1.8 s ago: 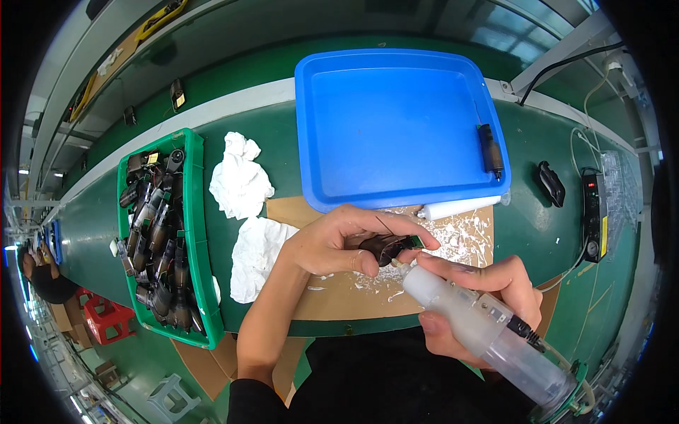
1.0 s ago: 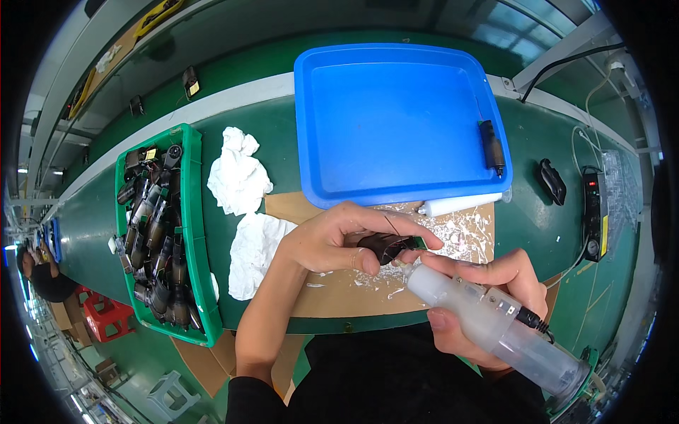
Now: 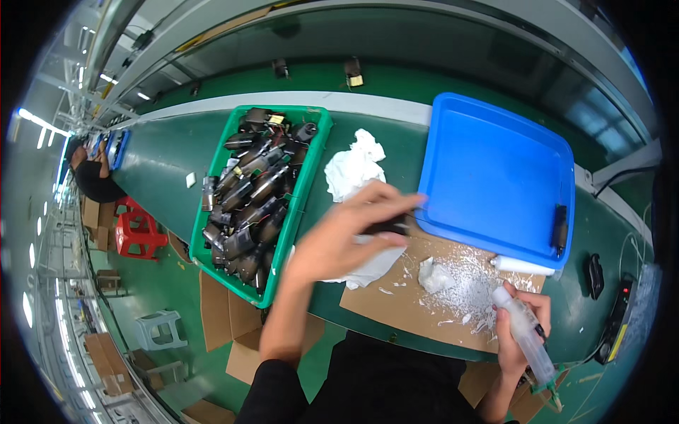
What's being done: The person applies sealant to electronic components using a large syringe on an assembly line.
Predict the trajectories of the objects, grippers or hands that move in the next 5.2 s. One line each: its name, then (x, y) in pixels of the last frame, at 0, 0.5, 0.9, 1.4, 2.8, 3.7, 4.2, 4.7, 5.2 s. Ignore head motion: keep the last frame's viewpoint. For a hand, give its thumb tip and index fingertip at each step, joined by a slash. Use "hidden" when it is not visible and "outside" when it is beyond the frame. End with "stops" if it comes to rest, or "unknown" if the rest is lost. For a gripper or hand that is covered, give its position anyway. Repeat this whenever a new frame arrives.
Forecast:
large sealant syringe: (524, 334) (517, 330) (518, 348) (564, 356) (530, 360) (529, 361) (534, 370) (513, 326) (504, 336)
dark electronic component: (353, 72) (353, 72) (383, 61) (489, 241) (476, 271) (473, 273) (466, 254) (215, 198) hidden
left hand: (400, 242)/(418, 201) (312, 86)/(323, 64) (372, 64)/(378, 55) (493, 212)/(516, 220) (467, 302)/(503, 271) (470, 299)/(498, 274) (474, 281)/(498, 250) (230, 214)/(217, 188) (336, 185)/(337, 156)
right hand: (500, 313)/(521, 299) (496, 306)/(512, 295) (497, 320)/(515, 307) (534, 327)/(565, 307) (484, 333)/(527, 312) (481, 336)/(524, 312) (499, 360)/(540, 325) (493, 305)/(502, 293) (485, 312)/(502, 298)

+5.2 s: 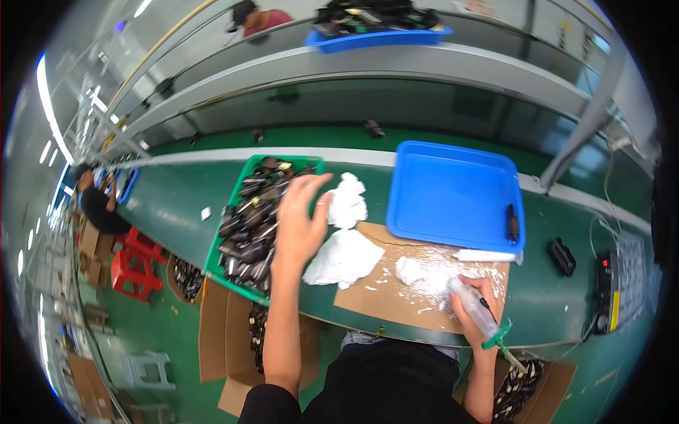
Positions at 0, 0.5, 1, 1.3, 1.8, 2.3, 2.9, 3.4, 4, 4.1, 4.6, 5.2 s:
large sealant syringe: (476, 312) (468, 321) (483, 308) (487, 308) (483, 293) (484, 292) (484, 280) (466, 279) (454, 289) (452, 291) (452, 295) (452, 289)
dark electronic component: (512, 225) (508, 220) (432, 201) (418, 208) stops
dark electronic component: (373, 128) (373, 128) (373, 128) (382, 119) (348, 113) (364, 171) (376, 209) (402, 224) (404, 234) stops
left hand: (327, 199)/(327, 180) (506, 228)/(515, 226) (426, 193)/(436, 174) (406, 132)/(391, 123) (365, 119)/(354, 104) (368, 172)/(376, 162) (380, 213)/(416, 210) (395, 244)/(429, 232) (392, 266)/(423, 242) stops
right hand: (454, 293)/(466, 280) (447, 301)/(460, 288) (456, 296)/(469, 284) (463, 303)/(473, 289) (462, 284)/(476, 264) (462, 281)/(468, 272) (460, 266)/(484, 251) (429, 265)/(450, 250) (413, 273)/(440, 255) (413, 277)/(439, 255) (410, 282)/(436, 255) (408, 279)/(435, 253)

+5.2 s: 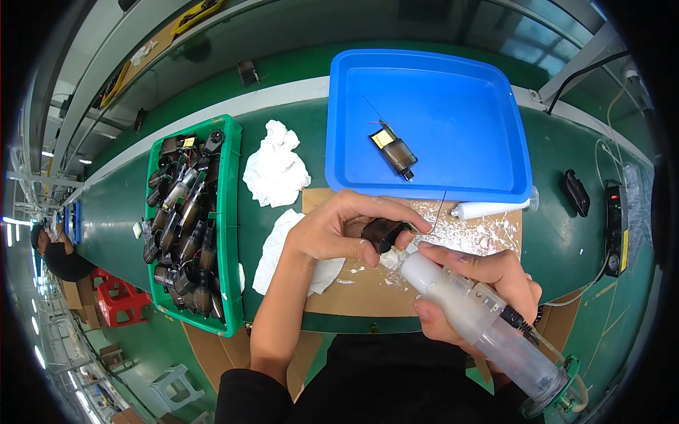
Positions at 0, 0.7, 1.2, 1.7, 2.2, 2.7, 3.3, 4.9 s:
large sealant syringe: (485, 326) (489, 329) (490, 328) (499, 306) (478, 297) (511, 358) (456, 393) (491, 305)
dark electronic component: (384, 233) (385, 236) (386, 235) (363, 202) (136, 263) hidden hidden hidden
dark electronic component: (248, 72) (248, 72) (248, 72) (248, 72) (248, 72) (248, 72) (248, 72) (392, 32)
white wiping cloth: (283, 252) (283, 252) (283, 252) (283, 252) (283, 252) (307, 264) (357, 322) (283, 272)
left hand: (372, 280)/(419, 224) (374, 281)/(422, 229) (376, 281)/(424, 229) (384, 232)/(405, 176) (164, 259)/(148, 235) (299, 284)/(300, 273) (346, 347)/(348, 309) (378, 44)/(398, 35)
right hand: (407, 307)/(451, 261) (413, 311)/(453, 262) (415, 311)/(462, 264) (457, 298)/(488, 253) (444, 280)/(455, 253) (467, 337)/(494, 304) (419, 396)/(434, 351) (457, 293)/(472, 266)

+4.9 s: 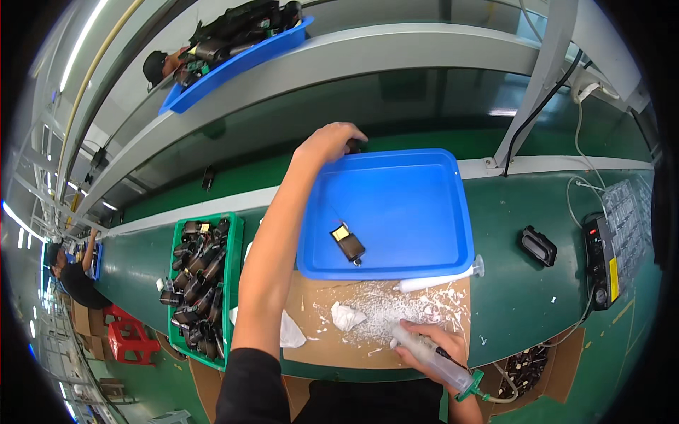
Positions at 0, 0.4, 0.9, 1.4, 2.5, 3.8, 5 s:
large sealant syringe: (433, 358) (444, 347) (451, 348) (379, 375) (376, 382) (375, 389) (440, 335)
dark electronic component: (353, 145) (333, 118) (290, 266) (307, 317) (322, 313) (308, 322) (196, 293)
left hand: (351, 149)/(367, 139) (341, 127)/(334, 113) (275, 256)/(317, 237) (304, 326)/(360, 306) (316, 331)/(362, 302) (309, 336)/(362, 307) (212, 295)/(196, 277)
right hand: (402, 348)/(415, 327) (408, 339)/(419, 317) (411, 335)/(440, 311) (337, 363)/(396, 333) (334, 367)/(376, 343) (329, 374)/(382, 350) (417, 326)/(419, 304)

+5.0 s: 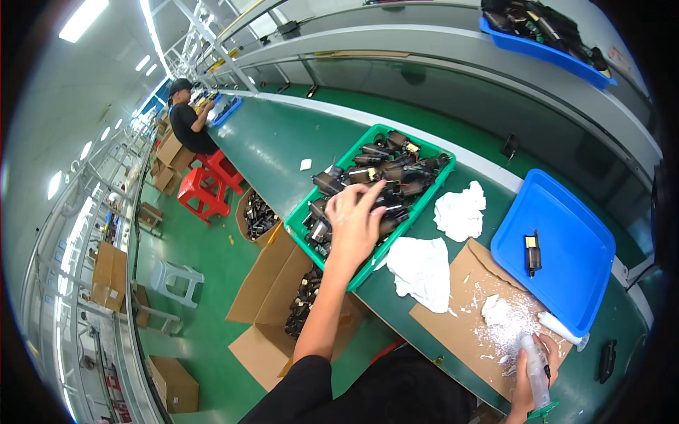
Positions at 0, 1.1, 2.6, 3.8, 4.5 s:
large sealant syringe: (536, 373) (512, 401) (513, 382) (540, 392) (526, 399)
dark electronic component: (510, 146) (510, 146) (510, 146) (510, 146) (596, 184)
white wiping cloth: (419, 271) (448, 284) (456, 332) (433, 252) (433, 252)
left hand: (386, 210)/(385, 184) (431, 292)/(437, 267) (470, 339)/(484, 324) (554, 235)/(570, 216) (594, 190)/(595, 178)
right hand: (527, 355)/(542, 338) (489, 391)/(548, 352) (492, 361)/(521, 339) (529, 370)/(552, 356) (522, 375)/(542, 363)

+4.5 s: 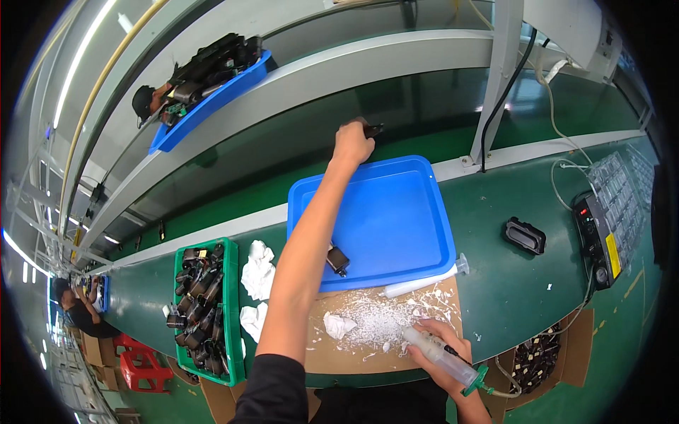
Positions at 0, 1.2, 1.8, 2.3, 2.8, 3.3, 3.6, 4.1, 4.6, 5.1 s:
large sealant syringe: (442, 358) hidden (546, 407) (425, 316) (388, 359) (332, 376) stops
dark electronic component: (370, 130) hidden (137, 376) (283, 286) (265, 300) (267, 318) (263, 323) stops
left hand: (368, 141)/(363, 129) (148, 417)/(135, 395) (157, 386)/(130, 333) (281, 279)/(305, 258) (253, 281)/(307, 262) (269, 307)/(332, 296) (266, 330)/(339, 306) (286, 336)/(342, 310) (278, 338)/(341, 314) (280, 342)/(343, 315)

